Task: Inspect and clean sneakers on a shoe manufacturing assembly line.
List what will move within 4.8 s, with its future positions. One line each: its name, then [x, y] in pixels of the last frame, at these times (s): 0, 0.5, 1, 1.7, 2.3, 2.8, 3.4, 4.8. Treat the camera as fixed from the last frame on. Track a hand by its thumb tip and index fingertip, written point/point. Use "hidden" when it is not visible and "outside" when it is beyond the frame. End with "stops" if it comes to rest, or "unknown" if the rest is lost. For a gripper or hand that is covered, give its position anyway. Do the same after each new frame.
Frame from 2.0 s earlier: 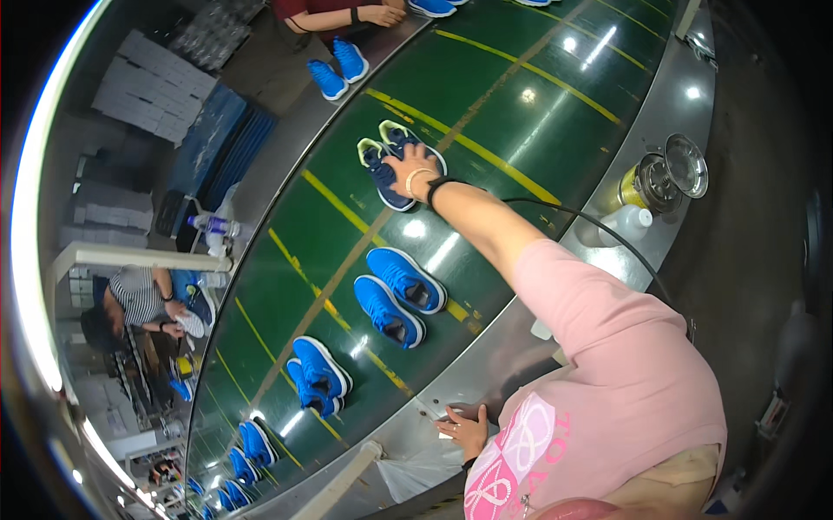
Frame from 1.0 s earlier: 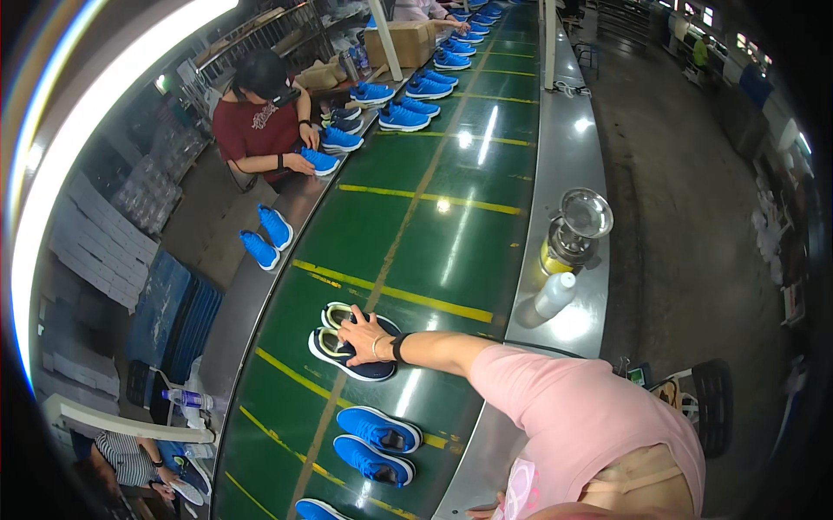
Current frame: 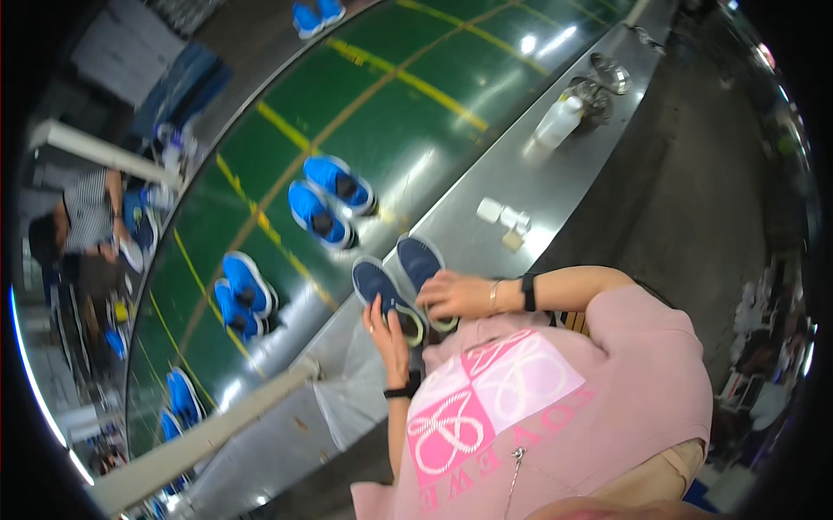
navy sneaker with lime lining: [385, 296] [390, 295] [399, 291] [401, 282] [428, 283] [431, 282] [424, 280] [435, 272]
navy sneaker with lime lining: [427, 278] [439, 271] [450, 254] [446, 245] [459, 282] stops
small white cleaning cloth: [515, 221] [515, 221] [515, 221] [515, 221] [513, 201] [517, 199] [584, 115] [610, 56]
left hand: [390, 313]/[377, 297] [411, 316]/[372, 298] [401, 317]/[399, 304] [401, 311]/[402, 301] [427, 318]/[422, 303] [432, 317]/[429, 306] [418, 315]/[410, 296] [436, 304]/[418, 280]
right hand: [447, 314]/[440, 318] [453, 300]/[448, 262] [464, 265]/[450, 261] [468, 261]/[452, 247] [513, 213]/[511, 205] [518, 204]/[519, 198] [583, 123]/[587, 119] [610, 59]/[611, 58]

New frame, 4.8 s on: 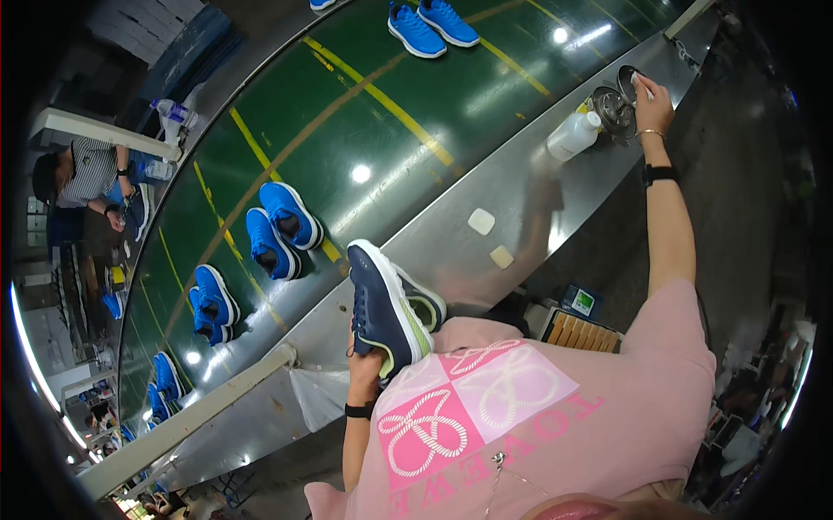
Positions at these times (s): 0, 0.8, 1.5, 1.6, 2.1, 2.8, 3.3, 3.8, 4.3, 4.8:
navy sneaker with lime lining: [384, 308] [402, 311] [409, 305] [409, 306] [413, 299] [421, 276] [430, 282] [441, 271] [448, 265] [453, 262]
small white cleaning cloth: [635, 81] [384, 280] [394, 269] [397, 273] [413, 293] [459, 233] [412, 245] [437, 223] [444, 217] [441, 227]
left hand: [380, 342]/[366, 315] [400, 341]/[379, 308] [410, 335]/[388, 297] [409, 334]/[386, 295] [415, 335]/[391, 291] [426, 322]/[418, 287] [438, 320]/[437, 283] [448, 319]/[453, 277] [451, 310]/[460, 271] [456, 306]/[464, 268]
right hand: [635, 81]/[637, 79] [396, 284]/[393, 278] [405, 282]/[402, 277] [408, 277]/[405, 272] [422, 290]/[422, 285] [459, 235]/[459, 229] [424, 250]/[420, 248] [445, 223]/[442, 221] [450, 220]/[448, 217] [450, 228]/[448, 224]

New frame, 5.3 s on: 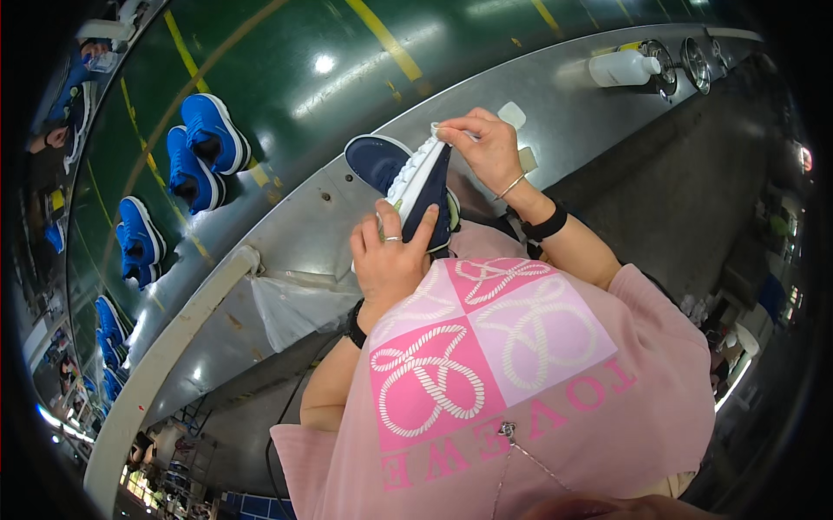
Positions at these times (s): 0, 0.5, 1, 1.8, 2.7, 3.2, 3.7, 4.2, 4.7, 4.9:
navy sneaker with lime lining: [422, 192] [428, 190] [434, 183] [446, 174] [456, 166] [461, 166] [465, 158] [470, 157] [474, 151] [476, 150]
small white cleaning cloth: [436, 129] [424, 150] [453, 122] [458, 133] [482, 107] [485, 110] [495, 102] [501, 100] [510, 95] [514, 88]
left hand: [418, 248]/[436, 205] [426, 243]/[443, 201] [430, 238]/[449, 195] [443, 228]/[461, 187] [451, 220]/[473, 176] [456, 212]/[477, 173] [461, 208]/[481, 168] [467, 201]/[485, 165] [471, 198]/[491, 160] [473, 198]/[492, 159]
right hand: [436, 143]/[434, 136] [440, 146]/[437, 139] [453, 133]/[452, 128] [460, 141]/[456, 135] [479, 119]/[478, 113] [482, 120]/[479, 113] [489, 114]/[486, 108] [492, 111]/[491, 105] [498, 108]/[497, 102] [499, 107]/[499, 102]

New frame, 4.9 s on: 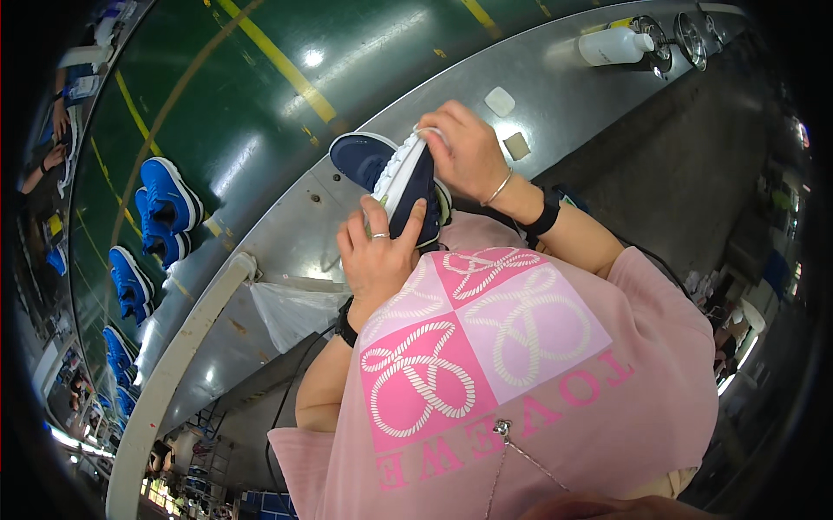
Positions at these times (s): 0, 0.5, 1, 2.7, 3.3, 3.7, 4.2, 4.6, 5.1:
navy sneaker with lime lining: [407, 190] [414, 188] [418, 177] [408, 171] [345, 180] [352, 185] [338, 148] [309, 60] [313, 59]
navy sneaker with lime lining: [361, 159] [361, 159] [361, 159] [361, 159] [361, 159] [361, 159] [396, 120] [353, 39] [349, 32]
small white cleaning cloth: [423, 131] [420, 142] [435, 118] [410, 127] [541, 78] [557, 83] stops
left hand: [410, 239]/[423, 200] [415, 235]/[429, 195] [414, 234]/[432, 191] [410, 217]/[426, 175] [363, 211]/[331, 185] [377, 210]/[339, 195] [365, 180]/[319, 159] [317, 87]/[294, 80] [283, 37]/[268, 24]
right hand: [424, 142]/[423, 137] [427, 142]/[425, 136] [438, 121]/[438, 115] [422, 128]/[420, 124] [543, 81]/[544, 71] [475, 158]/[464, 123] [427, 131]/[410, 97] [378, 69]/[375, 40] [410, 95]/[415, 102]

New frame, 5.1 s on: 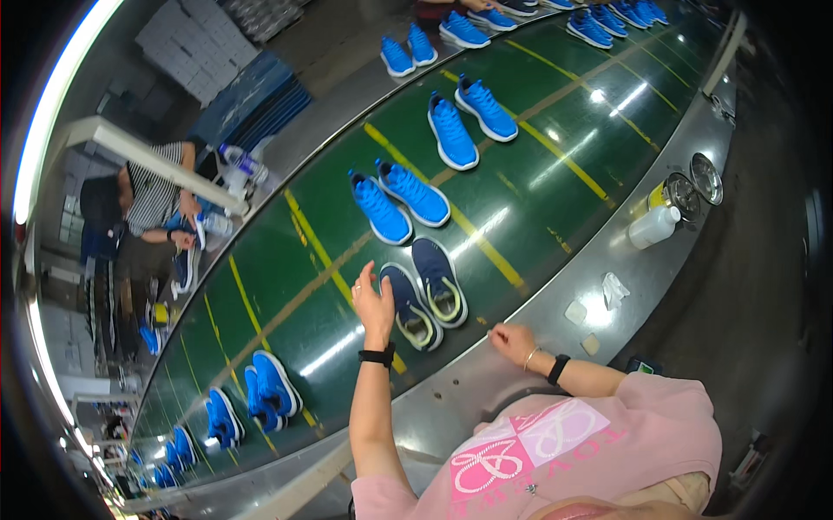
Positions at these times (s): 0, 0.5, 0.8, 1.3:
left hand: [384, 279]/[370, 264] [416, 189]/[380, 179] [413, 191]/[378, 182] [408, 194]/[376, 184]

